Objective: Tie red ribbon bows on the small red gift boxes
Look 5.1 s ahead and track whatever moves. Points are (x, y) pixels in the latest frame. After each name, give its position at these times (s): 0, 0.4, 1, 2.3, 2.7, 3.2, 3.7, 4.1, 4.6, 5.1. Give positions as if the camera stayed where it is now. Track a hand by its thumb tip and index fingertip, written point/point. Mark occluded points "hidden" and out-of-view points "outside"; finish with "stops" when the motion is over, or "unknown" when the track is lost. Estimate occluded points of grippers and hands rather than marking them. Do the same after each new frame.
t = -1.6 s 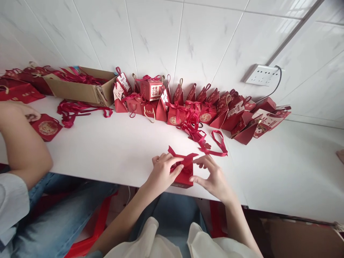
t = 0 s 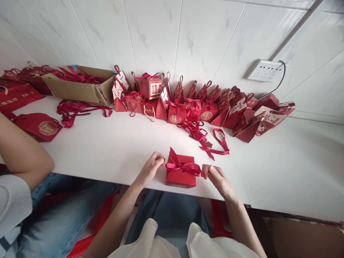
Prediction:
plain red gift box with ribbon: (181, 171) (186, 168) (189, 172) (184, 173) (184, 173) (184, 172) (184, 172) (184, 172) (191, 172) (196, 177)
left hand: (164, 158)/(164, 161) (150, 152)/(158, 161) (178, 169)/(175, 159) (171, 160)/(170, 158) (175, 160)/(166, 169) (171, 159)/(165, 170) (168, 185)/(171, 190) (158, 171)/(159, 170) (186, 175)/(184, 177) (194, 197)/(202, 200)
right hand: (205, 167)/(207, 181) (205, 165)/(208, 179) (195, 178)/(199, 163) (200, 164)/(202, 172) (198, 162)/(202, 174) (207, 171)/(206, 166) (185, 188)/(195, 157) (185, 187)/(195, 156) (190, 187)/(208, 155) (198, 197)/(225, 162)

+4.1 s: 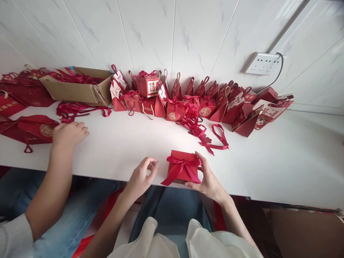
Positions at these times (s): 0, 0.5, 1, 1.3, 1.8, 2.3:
plain red gift box with ribbon: (183, 168) (190, 166) (194, 170) (198, 175) (205, 179) (281, 205)
left hand: (158, 167)/(159, 166) (184, 169)/(183, 171) (193, 189)/(200, 191) (195, 203)/(201, 202) (171, 154)/(168, 162) (195, 174)/(199, 173)
right hand: (185, 181)/(194, 151) (189, 181)/(206, 150) (196, 190)/(222, 154) (199, 197)/(230, 160) (203, 200)/(242, 168) (319, 222)/(284, 200)

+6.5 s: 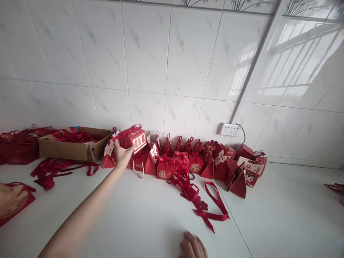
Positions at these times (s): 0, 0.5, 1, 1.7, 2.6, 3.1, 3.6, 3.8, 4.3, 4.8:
red gift box with gold characters and ribbon: (133, 140) (163, 236) (190, 250) (189, 256) outside outside outside outside stops
left hand: (136, 143)/(122, 137) outside/(154, 226) outside (173, 253)/outside (172, 234)/(173, 229) (165, 244)/(169, 238) (179, 244)/(179, 246) (179, 248)/(174, 251) (181, 250)/(177, 251) (181, 252)/(177, 252)

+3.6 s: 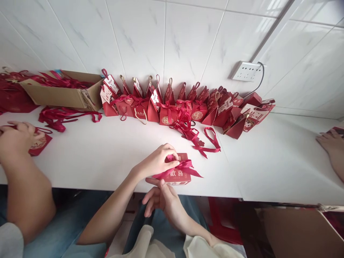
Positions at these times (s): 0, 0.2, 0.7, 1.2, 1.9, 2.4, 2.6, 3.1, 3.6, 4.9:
left hand: (178, 161)/(178, 163) (178, 163)/(174, 165) (179, 165)/(177, 165) (180, 166)/(176, 166) (180, 165)/(176, 166) (180, 164)/(176, 166) (181, 164)/(176, 165) (168, 161)/(167, 161) (165, 163)/(163, 171) (119, 141)/(120, 148)
right hand: (163, 176)/(143, 180) (160, 177)/(145, 184) (164, 183)/(152, 206) (179, 181)/(163, 200) (205, 156)/(205, 169) (197, 176)/(202, 188) (200, 182)/(207, 194) (180, 156)/(180, 155) (186, 161)/(192, 168) (245, 156)/(253, 173)

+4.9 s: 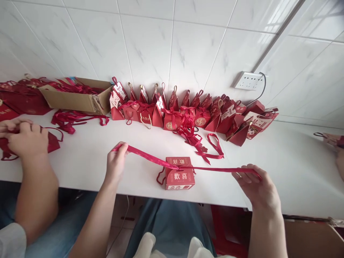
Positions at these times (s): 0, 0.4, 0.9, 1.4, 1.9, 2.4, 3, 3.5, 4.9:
red gift box with gold characters and ribbon: (180, 173) (175, 178) (175, 184) (175, 175) (173, 172) stops
left hand: (127, 144)/(127, 151) (170, 119)/(171, 130) (118, 108)/(127, 135) (175, 174)/(171, 167) (171, 165)/(172, 166) (169, 162)/(171, 166) (167, 163)/(170, 166) (166, 163)/(170, 165) (172, 167)/(172, 167)
right hand: (250, 163)/(257, 181) (219, 120)/(206, 128) (256, 149)/(248, 174) (179, 163)/(172, 168) (176, 165)/(175, 166) stops

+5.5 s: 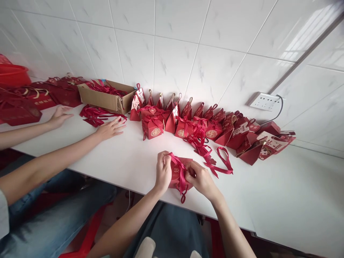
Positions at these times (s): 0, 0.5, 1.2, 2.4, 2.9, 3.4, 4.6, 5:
red gift box with gold characters and ribbon: (180, 175) (179, 174) (181, 175) (181, 176) (183, 177) (183, 179) (185, 181) (186, 180)
left hand: (169, 156)/(170, 156) (156, 142)/(152, 144) (168, 148)/(168, 151) (153, 146)/(151, 155) (172, 135)/(168, 140) (196, 130)/(196, 127) (195, 106)/(208, 110) (206, 101)/(221, 108)
right hand: (190, 174)/(191, 176) (186, 171)/(188, 175) (192, 164)/(193, 169) (244, 172)/(239, 172) (236, 149)/(230, 148) (214, 133)/(209, 135) (215, 131)/(212, 134) (197, 135)/(195, 139)

